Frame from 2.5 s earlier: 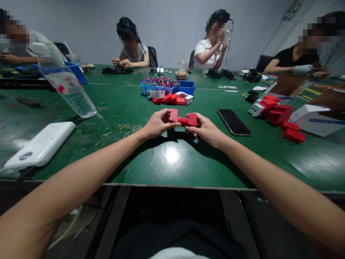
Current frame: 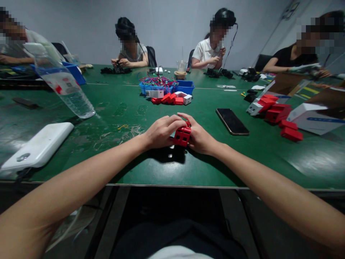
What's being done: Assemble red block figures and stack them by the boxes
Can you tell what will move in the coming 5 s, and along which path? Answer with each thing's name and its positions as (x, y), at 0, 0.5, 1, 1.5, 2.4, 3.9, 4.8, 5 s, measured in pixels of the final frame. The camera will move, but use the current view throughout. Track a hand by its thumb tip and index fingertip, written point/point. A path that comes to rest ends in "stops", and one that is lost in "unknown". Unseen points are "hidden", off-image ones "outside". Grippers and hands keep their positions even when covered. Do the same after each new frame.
red U-shaped plastic housing: (183, 135) (179, 124) (179, 122) (179, 120) (179, 121) (181, 120) (179, 131) (179, 131)
left hand: (184, 140)/(187, 128) (187, 135)/(180, 119) (181, 126)/(175, 116) (179, 121)/(173, 121) (179, 131)/(173, 120) (178, 128)/(179, 120) (174, 135)/(179, 125) (174, 135)/(179, 125)
right hand: (181, 141)/(173, 132) (181, 136)/(175, 129) (184, 119)/(181, 119) (180, 131)/(181, 118) (182, 131)/(182, 119) (183, 126)/(185, 112) (179, 141)/(173, 125) (179, 140)/(174, 125)

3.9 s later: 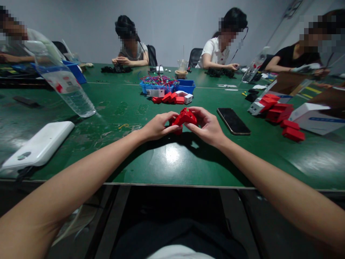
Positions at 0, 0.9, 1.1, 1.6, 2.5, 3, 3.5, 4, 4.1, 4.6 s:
red U-shaped plastic housing: (183, 119) (180, 130) (180, 130) (182, 126) (185, 120) (184, 118) (181, 124) (181, 123) (182, 122) (182, 118)
left hand: (179, 127)/(181, 119) (175, 134)/(180, 124) (175, 134)/(181, 124) (177, 134)/(179, 126) (178, 131)/(180, 123) (179, 119)/(176, 120) (178, 118)/(173, 126) (179, 140)/(177, 122) (179, 138)/(176, 121) (182, 116)/(176, 116)
right hand: (185, 125)/(187, 111) (181, 140)/(175, 125) (181, 140)/(175, 124) (182, 135)/(180, 120) (187, 125)/(190, 116) (187, 122)/(194, 123) (185, 139)/(183, 121) (184, 133)/(185, 120) (185, 132)/(186, 119) (184, 129)/(189, 126)

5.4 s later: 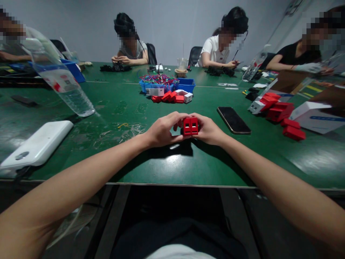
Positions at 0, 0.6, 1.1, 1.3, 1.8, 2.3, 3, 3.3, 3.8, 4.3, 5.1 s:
red U-shaped plastic housing: (189, 126) (181, 117) (186, 118) (186, 116) (181, 125) (178, 125) (178, 121) (179, 122) (177, 126) (176, 124) (183, 127)
left hand: (188, 137)/(190, 118) (178, 109)/(175, 114) (186, 129)/(180, 128) (184, 133)/(179, 128) (178, 131)/(176, 116) (180, 129)/(179, 120) (174, 129)/(182, 112) (175, 122)/(180, 114) (178, 121)/(176, 116) (175, 119)/(176, 111) (181, 124)/(189, 112)
right hand: (184, 137)/(184, 122) (183, 130)/(182, 127) (195, 109)/(194, 115) (191, 118)/(192, 111) (183, 139)/(177, 122) (181, 138)/(169, 135) (182, 135)/(172, 132) (183, 136)/(172, 134) (180, 138)/(173, 126) (181, 138)/(181, 131) (185, 128)/(180, 124)

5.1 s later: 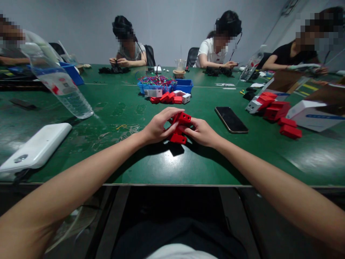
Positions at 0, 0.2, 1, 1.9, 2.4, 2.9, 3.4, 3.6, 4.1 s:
red U-shaped plastic housing: (180, 127) (180, 127) (178, 118) (176, 122) stops
left hand: (178, 125)/(186, 113) (178, 123)/(186, 112) (177, 119)/(177, 120) (175, 119)/(175, 124) (175, 118)/(175, 125) (175, 118)/(175, 126) (175, 119)/(176, 125) (176, 122)/(178, 123) (176, 124)/(178, 123)
right hand: (182, 129)/(178, 125) (181, 129)/(178, 123) (179, 116)/(180, 115) (178, 119)/(181, 119) stops

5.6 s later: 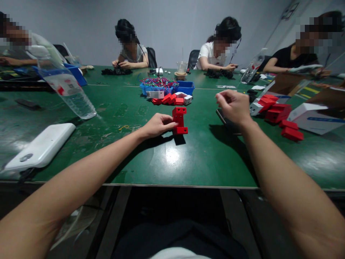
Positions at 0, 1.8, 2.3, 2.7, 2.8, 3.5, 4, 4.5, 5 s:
red square plastic cover: hidden hidden hidden hidden hidden (288, 107) (289, 106) (285, 92) (184, 119)
right hand: (217, 95)/(216, 100) (267, 104)/(283, 105) (274, 110)/(298, 111) (268, 108)/(291, 105) (269, 110)/(294, 110) (279, 108)/(299, 108) (276, 108)/(304, 104) (266, 89)/(287, 81) (179, 129)/(181, 108)

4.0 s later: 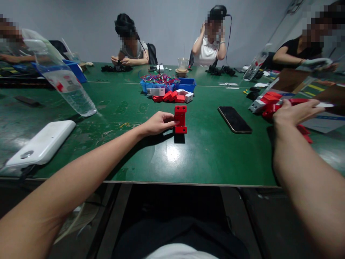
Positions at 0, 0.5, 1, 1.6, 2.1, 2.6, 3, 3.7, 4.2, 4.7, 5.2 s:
red U-shaped plastic housing: (181, 119) (181, 120) (177, 118) (176, 116) (177, 118) (179, 114) (178, 116) (178, 117) (178, 116) (174, 114) (174, 115)
red square plastic cover: (295, 103) (293, 88) (187, 116) (185, 116) (185, 111) (181, 120) (183, 119) (192, 110) (193, 107) (188, 113) (186, 114)
left hand: (181, 125)/(182, 123) (181, 125)/(182, 123) (180, 122)/(178, 123) (178, 121)/(177, 120) (178, 122)/(178, 121) (179, 121)/(175, 123) (178, 122)/(178, 121) (178, 121)/(178, 122) (178, 121)/(178, 120) (175, 119)/(173, 120) (175, 120)/(174, 121)
right hand: (282, 105)/(312, 101) (272, 85)/(295, 77) (181, 126)/(183, 105) (181, 127)/(183, 110) (185, 121)/(184, 106) (188, 121)/(181, 116) (189, 121)/(187, 118) (187, 117)/(189, 109) (187, 112)/(195, 104) (181, 121)/(185, 111) (185, 110)/(182, 109)

